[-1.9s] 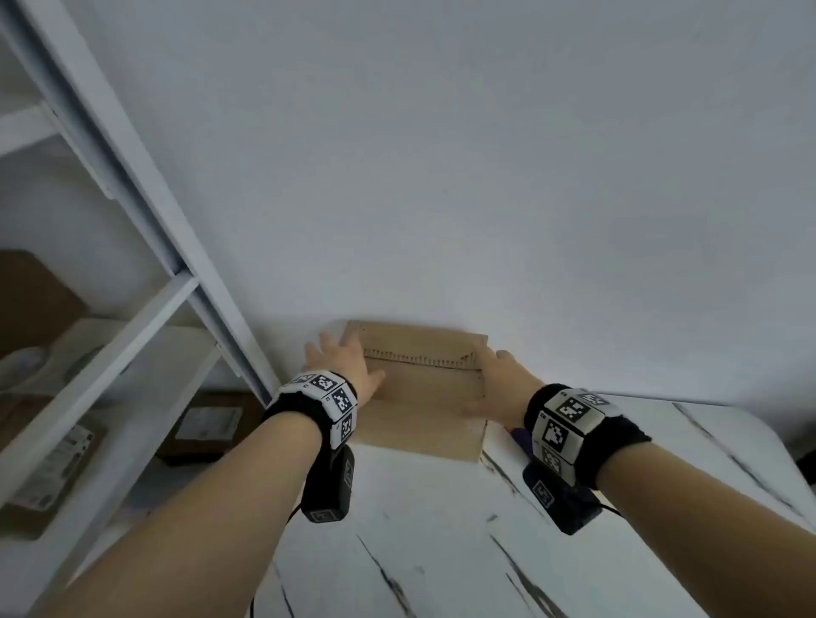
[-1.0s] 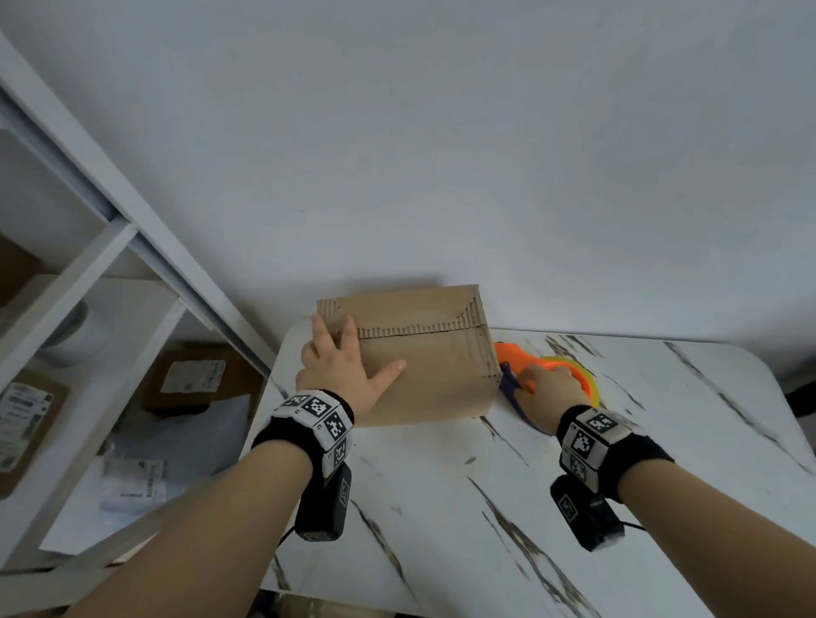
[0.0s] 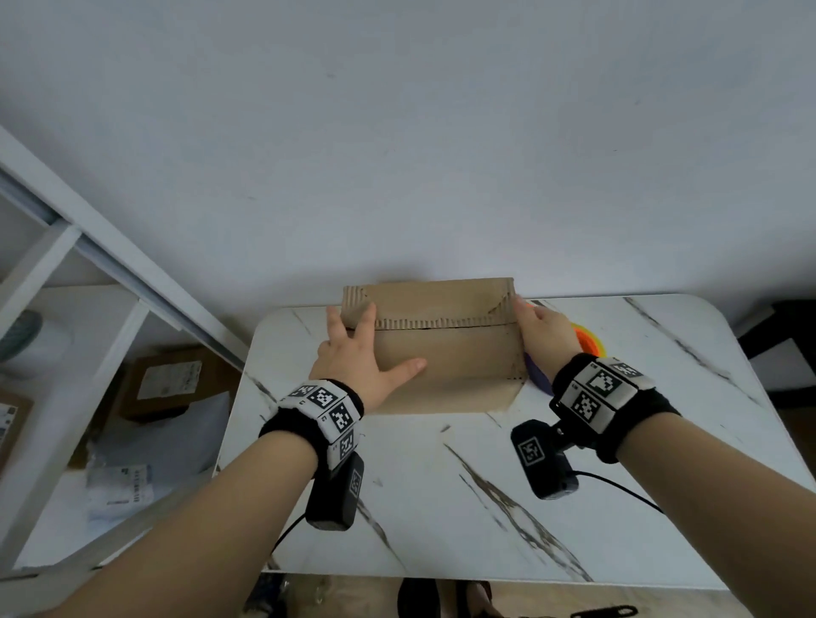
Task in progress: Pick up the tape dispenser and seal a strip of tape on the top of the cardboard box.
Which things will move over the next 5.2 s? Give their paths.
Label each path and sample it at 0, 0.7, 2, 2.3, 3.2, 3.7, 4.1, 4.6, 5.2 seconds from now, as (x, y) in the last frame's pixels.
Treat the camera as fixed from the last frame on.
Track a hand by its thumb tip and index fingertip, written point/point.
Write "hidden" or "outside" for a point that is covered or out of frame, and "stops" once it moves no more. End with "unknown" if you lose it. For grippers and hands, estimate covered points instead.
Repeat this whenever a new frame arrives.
brown cardboard box: (433, 344) (436, 364) stops
orange and purple tape dispenser: (570, 352) (557, 352) (503, 273) (433, 326) (418, 325) (429, 322) (414, 328) stops
left hand: (424, 360)/(371, 302) (443, 374)/(404, 316) (393, 254)/(384, 234) (345, 283)/(365, 282) (285, 306)/(291, 313) (305, 326)/(307, 337) (318, 334)/(310, 346) (334, 335)/(334, 344) (334, 338)/(328, 331)
right hand: (511, 296)/(508, 333) (541, 318)/(536, 357) (535, 228)/(549, 231) (452, 273)/(469, 281) (385, 287)/(423, 290) (390, 291)/(435, 290) (376, 294)/(424, 288) stops

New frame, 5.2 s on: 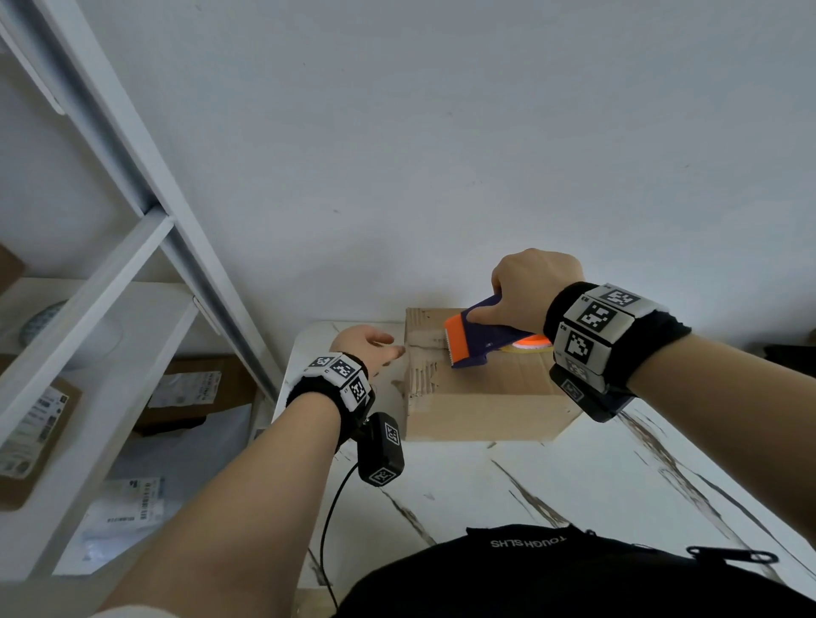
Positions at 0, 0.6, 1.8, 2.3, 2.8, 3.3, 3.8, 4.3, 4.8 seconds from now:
brown cardboard box: (485, 380) (485, 380) (486, 380) (487, 380) (485, 377) (483, 374) (482, 374) (481, 372) (418, 365)
orange and purple tape dispenser: (497, 334) (497, 335) (518, 331) (514, 320) (530, 310) (588, 325) (583, 323) (581, 324) (507, 323)
left hand: (402, 346)/(389, 341) (452, 415)/(434, 319) (464, 402)/(442, 318) (481, 399)/(438, 316) (480, 399)/(437, 314) (481, 403)/(437, 319) (489, 399)/(465, 328) (521, 391)/(509, 333) (452, 388)/(443, 327)
right hand: (467, 306)/(508, 303) (467, 307)/(509, 305) (503, 297)/(521, 298) (558, 322)/(546, 272) (588, 310)/(563, 253) (655, 333)/(618, 285) (647, 323)/(612, 282) (639, 319)/(605, 279) (556, 315)/(525, 275)

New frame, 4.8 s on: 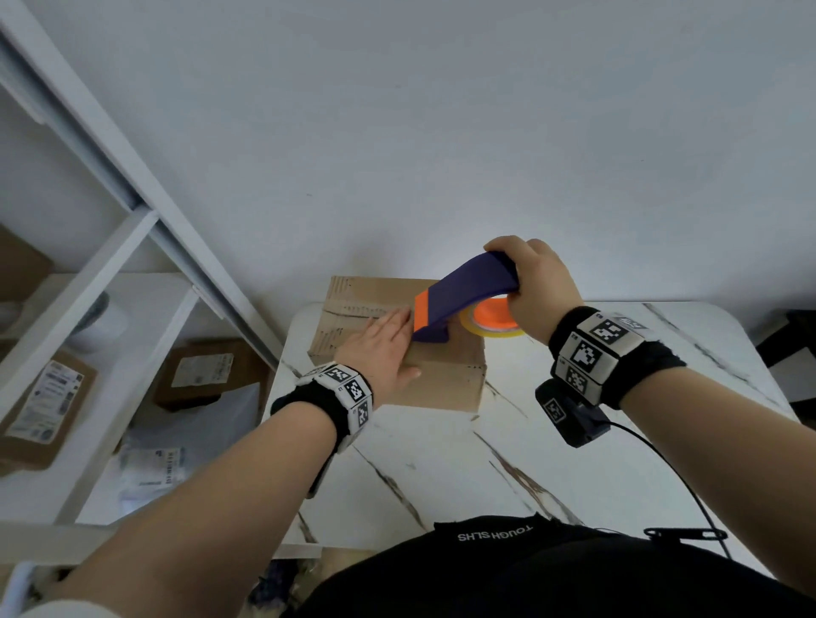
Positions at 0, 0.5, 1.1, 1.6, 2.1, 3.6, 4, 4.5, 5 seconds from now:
brown cardboard box: (400, 342) (401, 341) (406, 341) (408, 342) (409, 335) (412, 330) (408, 328) (407, 325) (424, 324)
orange and purple tape dispenser: (472, 297) (482, 297) (561, 306) (561, 312) (564, 317) (566, 350) (546, 335) (559, 362) (570, 339)
left hand: (422, 362)/(415, 303) (434, 358)/(417, 306) (438, 362)/(416, 307) (482, 365)/(446, 308) (501, 357)/(478, 304) (492, 329)/(467, 314) (478, 316)/(454, 287) (473, 325)/(455, 285) (479, 357)/(475, 304)
right hand: (521, 286)/(489, 247) (539, 294)/(506, 251) (623, 306)/(587, 266) (623, 308)/(585, 271) (622, 319)/(590, 279) (585, 345)/(562, 311) (557, 321)/(540, 294) (563, 356)/(554, 331) (550, 388)/(551, 344)

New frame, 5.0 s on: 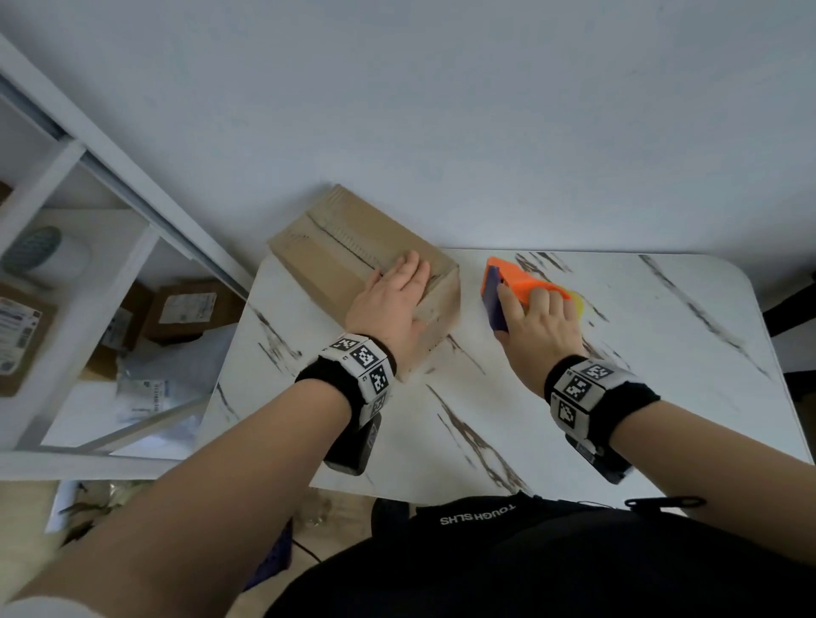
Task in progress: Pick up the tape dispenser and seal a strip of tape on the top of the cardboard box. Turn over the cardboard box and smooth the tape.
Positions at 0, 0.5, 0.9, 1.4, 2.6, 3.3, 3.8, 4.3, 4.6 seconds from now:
brown cardboard box: (365, 273) (348, 277) (334, 284) (331, 285) (340, 308) (340, 305) (332, 309) (330, 298) (326, 301)
orange and purple tape dispenser: (527, 294) (481, 323) (457, 344) stops
left hand: (423, 310)/(424, 252) (392, 334)/(377, 270) (374, 334)/(348, 275) (347, 361)/(335, 275) (330, 300)/(308, 249) (340, 314)/(305, 257) (302, 329)/(306, 274) (290, 315)/(285, 260) (292, 321)/(282, 259)
right hand: (504, 346)/(511, 299) (440, 341)/(463, 308) (380, 334)/(389, 328) (375, 360)/(361, 333) (368, 364)/(382, 267) (358, 347)/(390, 308) (365, 345)/(380, 298) (282, 333)/(275, 266) (334, 334)/(347, 283)

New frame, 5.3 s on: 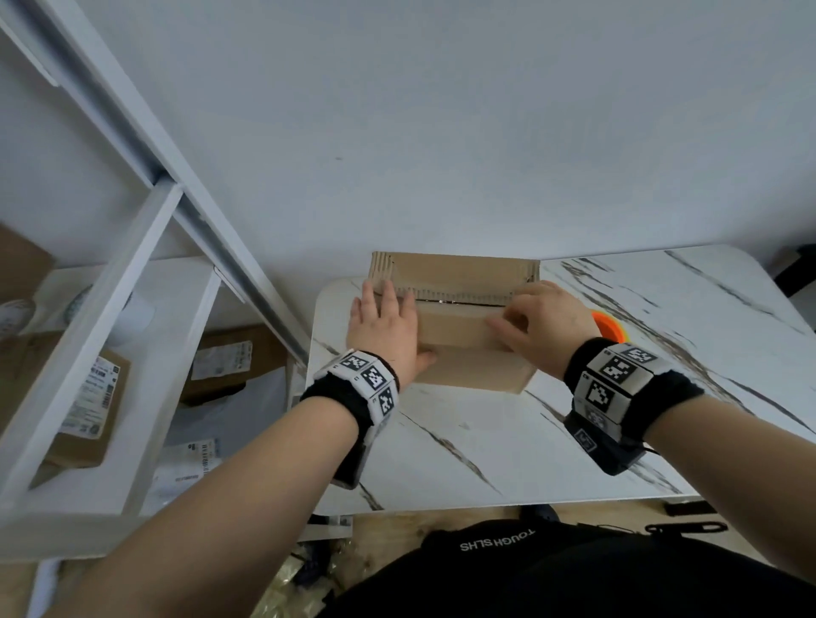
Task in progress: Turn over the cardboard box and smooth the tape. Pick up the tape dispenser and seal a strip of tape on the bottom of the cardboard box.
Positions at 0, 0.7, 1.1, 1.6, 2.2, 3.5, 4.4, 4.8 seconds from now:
brown cardboard box: (453, 320) (464, 324) (473, 306) (479, 285) (476, 282) (476, 294) stops
orange and purple tape dispenser: (599, 334) (599, 334) (599, 334) (586, 319) (596, 286) (584, 288) (635, 284) (628, 292)
left hand: (435, 352)/(406, 285) (519, 358)/(453, 283) (523, 353)/(520, 300) (501, 330)/(512, 293) (523, 314)/(509, 295) (392, 297)/(396, 304) (432, 328)/(437, 341) (440, 327)/(427, 326)
right hand: (490, 319)/(511, 330) (534, 288)/(554, 290) (541, 289)/(572, 309) (557, 354)/(581, 357) (611, 267)/(610, 285) (556, 250)/(594, 265) (602, 259)/(632, 267) (599, 268)/(631, 279)

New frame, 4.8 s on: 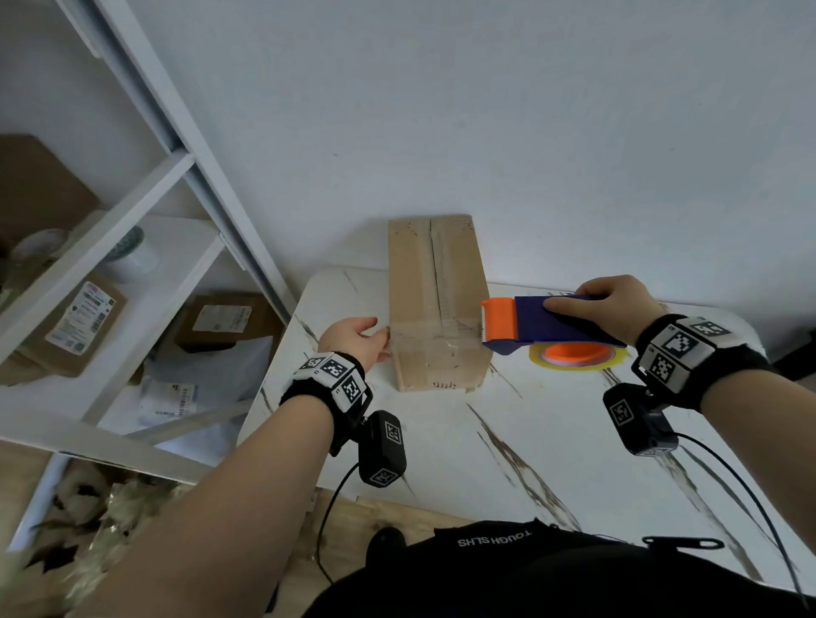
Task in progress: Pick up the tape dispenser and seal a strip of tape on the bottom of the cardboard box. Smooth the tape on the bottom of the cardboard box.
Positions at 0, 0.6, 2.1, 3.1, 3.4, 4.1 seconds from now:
orange and purple tape dispenser: (552, 329) (553, 333) (632, 355) (549, 343) (609, 370) (573, 382)
left hand: (388, 326)/(382, 324) (414, 335)/(418, 316) (486, 362)/(477, 315) (491, 359)/(500, 331) (474, 358)/(492, 341) (472, 347)/(485, 302)
right hand: (545, 302)/(573, 319) (545, 304)/(572, 321) (612, 322)/(652, 345) (546, 292)/(560, 301) (570, 351)/(573, 350) (541, 372)/(565, 403)

